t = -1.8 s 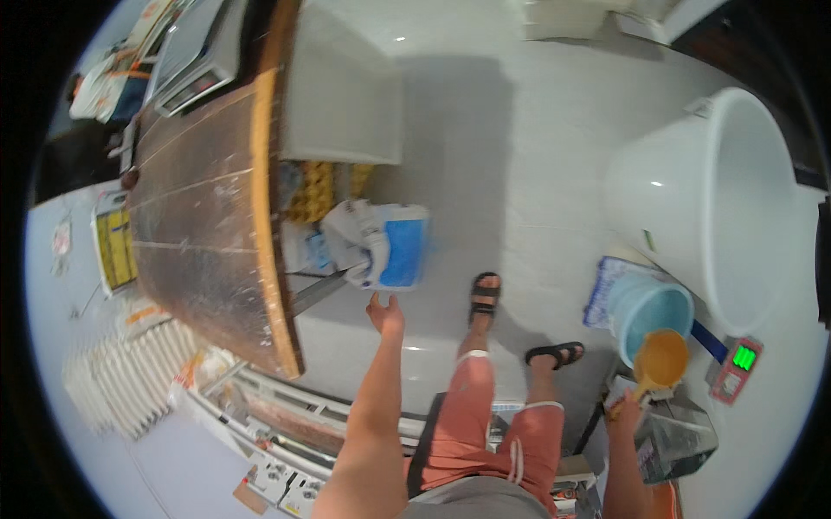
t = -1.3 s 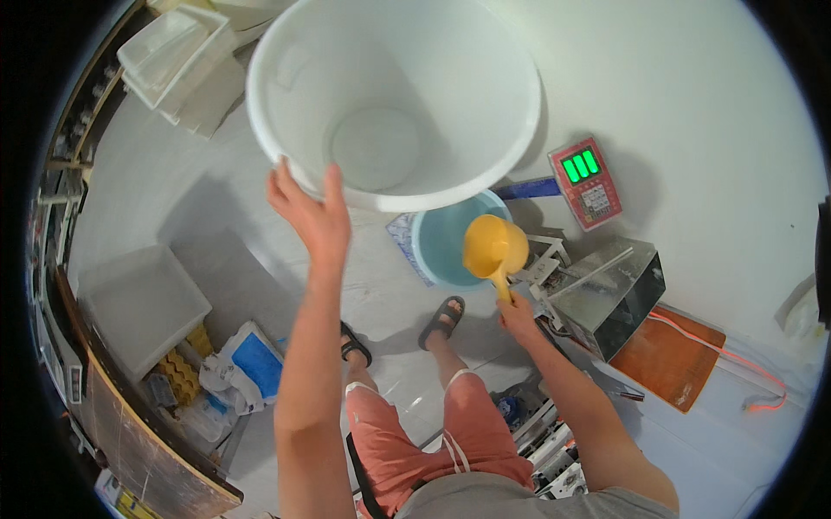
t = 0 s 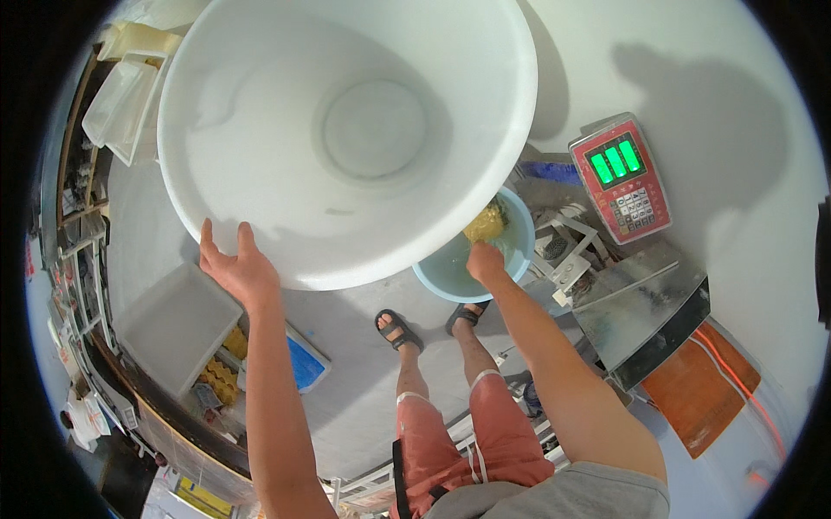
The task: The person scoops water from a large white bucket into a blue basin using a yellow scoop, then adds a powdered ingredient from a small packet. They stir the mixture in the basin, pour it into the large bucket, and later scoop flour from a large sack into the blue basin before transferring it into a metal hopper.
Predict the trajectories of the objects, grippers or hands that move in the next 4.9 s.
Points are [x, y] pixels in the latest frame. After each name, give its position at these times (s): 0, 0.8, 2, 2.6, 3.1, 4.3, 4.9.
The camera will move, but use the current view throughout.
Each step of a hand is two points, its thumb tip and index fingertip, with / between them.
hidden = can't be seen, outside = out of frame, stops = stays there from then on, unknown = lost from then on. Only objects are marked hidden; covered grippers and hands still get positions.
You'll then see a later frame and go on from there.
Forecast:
yellow plastic scoop: [486, 222] [486, 249] [487, 238] [472, 219] [473, 219] [503, 263] [485, 244]
left hand: [239, 227]/[204, 222] [241, 209]/[211, 207] [243, 206]/[217, 200] [235, 202]/[211, 199] [228, 206]/[210, 203] [236, 199]/[214, 194] [238, 204]/[218, 200]
right hand: [474, 256]/[477, 254] [484, 293]/[482, 286] [503, 300]/[507, 279] [475, 261]/[477, 258] [462, 252]/[465, 248] [485, 328]/[495, 312] [490, 318]/[499, 295]

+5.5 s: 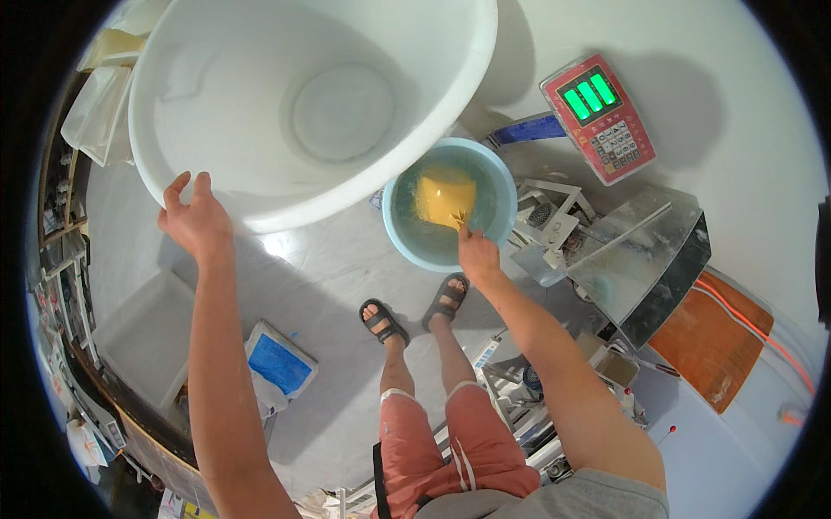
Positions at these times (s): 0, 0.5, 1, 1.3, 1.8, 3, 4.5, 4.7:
right hand: [467, 248]/[468, 231] [460, 225]/[458, 214] [451, 231]/[454, 230] [433, 221]/[434, 224] [451, 228]/[454, 223] [462, 225]/[462, 222] [435, 215]/[440, 213] [449, 223]/[453, 218]

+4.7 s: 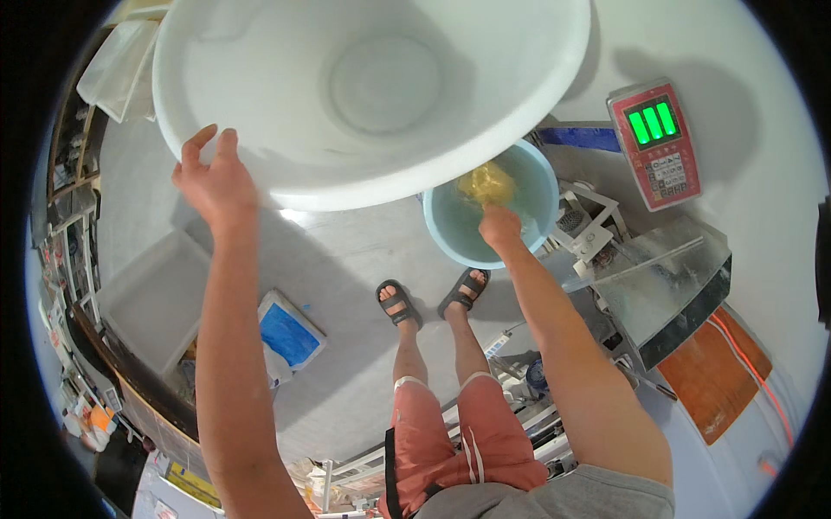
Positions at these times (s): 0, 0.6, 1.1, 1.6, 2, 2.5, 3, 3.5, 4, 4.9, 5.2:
yellow plastic scoop: [486, 186] [479, 192] [491, 188] [492, 184] [494, 188] [515, 212] [539, 224] [532, 237] [513, 209] [481, 205] [508, 214]
right hand: [486, 217]/[489, 212] [469, 215]/[474, 212] [495, 229]/[496, 220] [485, 214]/[492, 199] [495, 225]/[499, 215] [503, 269]/[514, 253] [511, 308]/[532, 284] [515, 330]/[535, 307] [513, 295]/[525, 266] [490, 250]/[487, 244] [498, 269]/[501, 255]

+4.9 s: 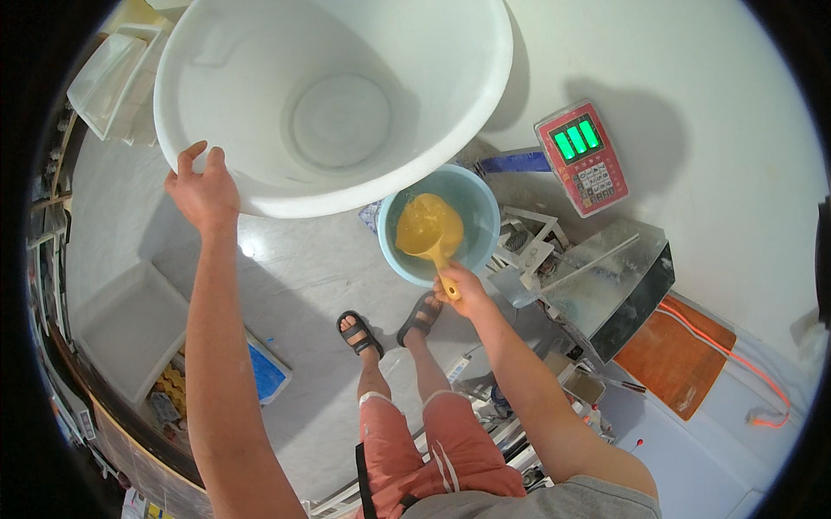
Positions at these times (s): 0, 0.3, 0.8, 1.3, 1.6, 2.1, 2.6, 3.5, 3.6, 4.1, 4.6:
yellow plastic scoop: [430, 230] [454, 236] [476, 244] [477, 234] [478, 232] [451, 231] [465, 228] [481, 222] [476, 225] [443, 228] [437, 230]
right hand: [440, 269]/[437, 264] [448, 285]/[451, 273] [460, 320]/[470, 300] [463, 314]/[471, 295] [468, 302]/[473, 285] [467, 295]/[471, 276] [464, 301]/[469, 280] [477, 298]/[480, 279] [477, 299]/[481, 277] [470, 310]/[473, 282] [470, 311]/[469, 284]

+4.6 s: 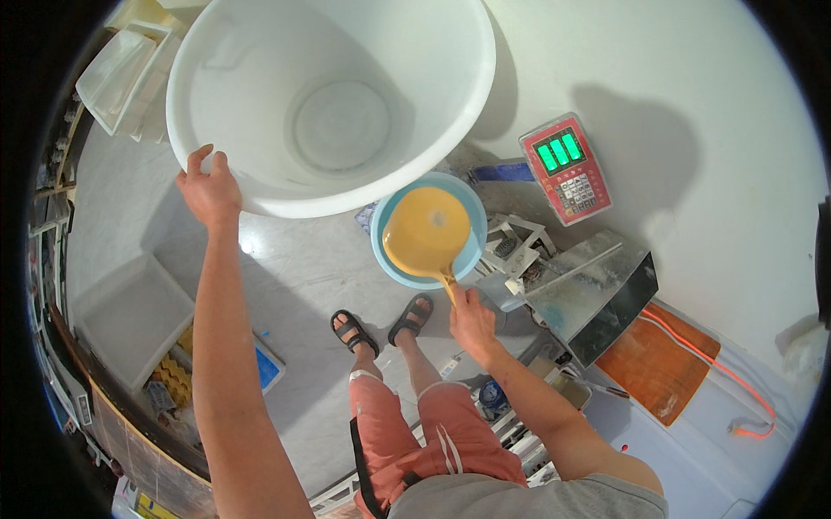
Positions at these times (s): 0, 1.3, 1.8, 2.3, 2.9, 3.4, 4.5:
yellow plastic scoop: [427, 234] [380, 303] [358, 300] [385, 276] [419, 278] [446, 282] [493, 242]
left hand: [218, 155]/[208, 146] [390, 313]/[380, 290] [367, 326]/[360, 313] [306, 316]/[315, 311] [292, 332]/[289, 314] [302, 323]/[303, 312] [243, 174]/[231, 186]
right hand: [455, 311]/[456, 286] [473, 343]/[467, 327] [460, 330]/[454, 314] [483, 303]/[470, 285] [509, 315]/[494, 294] [511, 334]/[505, 310] [489, 316]/[492, 296]

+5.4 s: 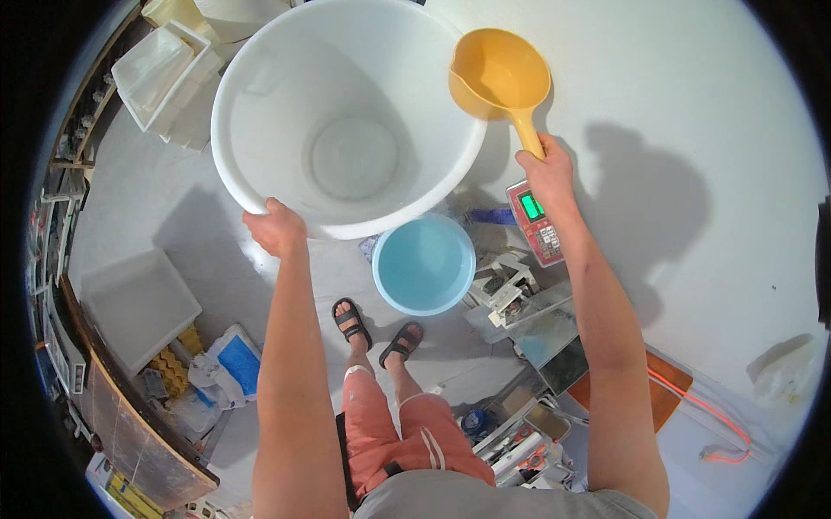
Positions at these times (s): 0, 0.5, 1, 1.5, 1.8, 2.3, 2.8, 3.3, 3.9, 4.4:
yellow plastic scoop: [500, 78] [487, 69] [492, 76] [480, 90] stops
light blue plastic pail: [423, 263] [423, 263] [423, 263] [423, 263] [423, 263] [429, 265] [422, 265] [422, 272] [389, 361] [326, 454]
left hand: [269, 202]/[256, 211] [269, 199]/[256, 208] [267, 199]/[253, 207] [266, 198]/[253, 206] [265, 196]/[250, 205] [264, 194]/[250, 203] [264, 200]/[248, 208] [278, 192]/[261, 198] [320, 381]/[315, 378] [350, 491]/[352, 488]
right hand: [521, 154]/[527, 140] [546, 132]/[554, 126] [563, 129]/[570, 122] [519, 167]/[537, 142] [420, 281]/[422, 263] [364, 266]/[367, 239] [396, 255]/[400, 247] [417, 297]/[437, 300] [380, 402]/[402, 399] [319, 482]/[328, 474]

